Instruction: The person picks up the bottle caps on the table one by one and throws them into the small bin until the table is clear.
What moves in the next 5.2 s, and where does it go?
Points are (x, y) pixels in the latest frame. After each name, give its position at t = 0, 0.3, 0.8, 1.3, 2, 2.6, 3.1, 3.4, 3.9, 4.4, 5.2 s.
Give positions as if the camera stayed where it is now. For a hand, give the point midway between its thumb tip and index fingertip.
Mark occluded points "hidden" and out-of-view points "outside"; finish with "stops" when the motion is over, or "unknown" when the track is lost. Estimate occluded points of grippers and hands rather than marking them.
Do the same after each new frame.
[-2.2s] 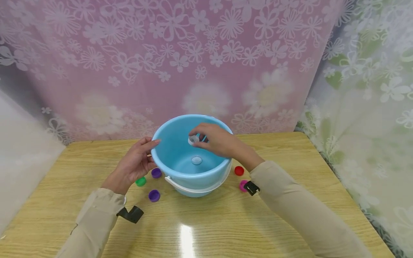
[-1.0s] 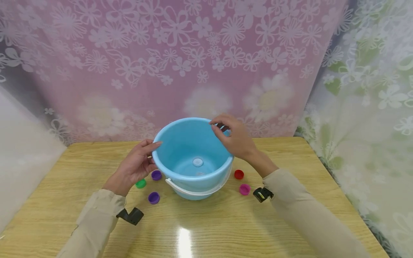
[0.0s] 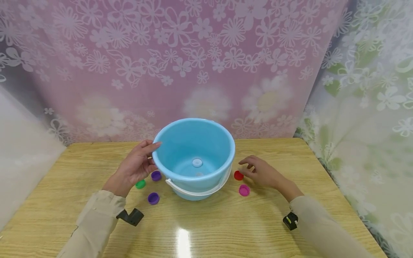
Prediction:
red bottle cap: (239, 175) (239, 175) (238, 175) (239, 174) (254, 145) (242, 122) (215, 128) (202, 139) (195, 149) (194, 154) (195, 155)
right hand: (244, 167) (241, 175) (240, 176) (241, 175) (254, 146) (244, 123) (217, 131) (204, 142) (197, 152) (196, 156) (197, 157)

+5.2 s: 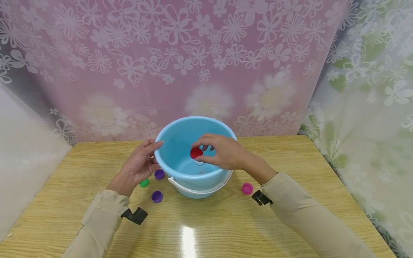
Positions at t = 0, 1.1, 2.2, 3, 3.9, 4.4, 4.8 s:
pink bottle cap: (247, 188) (247, 188) (247, 188) (247, 188) (248, 186) (256, 163) (259, 137)
right hand: (199, 155) (205, 146) (253, 175) (248, 188) (249, 186) (257, 163) (261, 137)

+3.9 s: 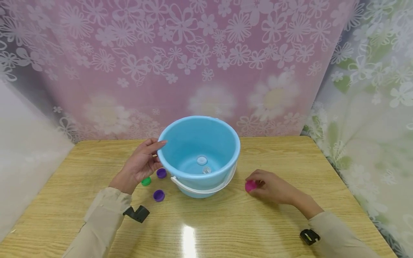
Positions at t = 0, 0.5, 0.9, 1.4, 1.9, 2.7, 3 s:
pink bottle cap: (251, 186) (259, 164) (262, 137) (247, 124) (223, 123) (209, 128) (208, 132)
right hand: (251, 186) (260, 163) (264, 137) (247, 124) (225, 124) (211, 130) (209, 134)

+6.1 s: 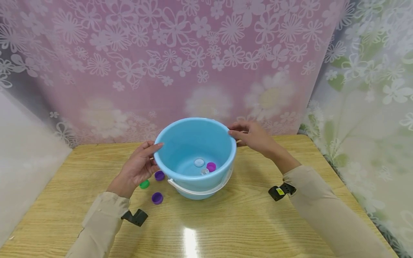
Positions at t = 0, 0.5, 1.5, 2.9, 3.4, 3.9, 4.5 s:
frosted translucent bottle cap: hidden hidden (125, 202) (125, 202) (124, 202) (123, 202) (120, 189)
left hand: (165, 144) (165, 145) (165, 145) (135, 198) (134, 200) (134, 200) (132, 187)

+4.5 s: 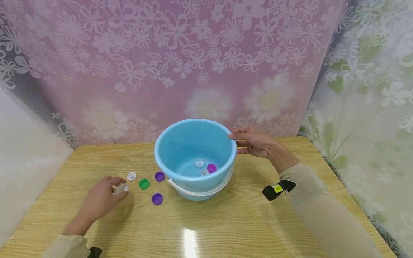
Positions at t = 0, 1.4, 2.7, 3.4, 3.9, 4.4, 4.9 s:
frosted translucent bottle cap: (121, 189) (171, 137) (194, 153) (186, 169) stops
left hand: (133, 188) (182, 136) (204, 156) (191, 145) (150, 128) (138, 154) (139, 171)

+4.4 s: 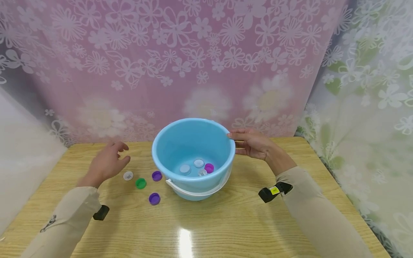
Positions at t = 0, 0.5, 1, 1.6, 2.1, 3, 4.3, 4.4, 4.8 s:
white bottle cap: (128, 176) (128, 176) (128, 175) (127, 175) (127, 175) (123, 167) (167, 140) (170, 142) (174, 147)
left hand: (135, 153) (136, 171) (137, 174) (137, 177) (137, 177) (133, 169) (178, 142) (181, 144) (184, 151)

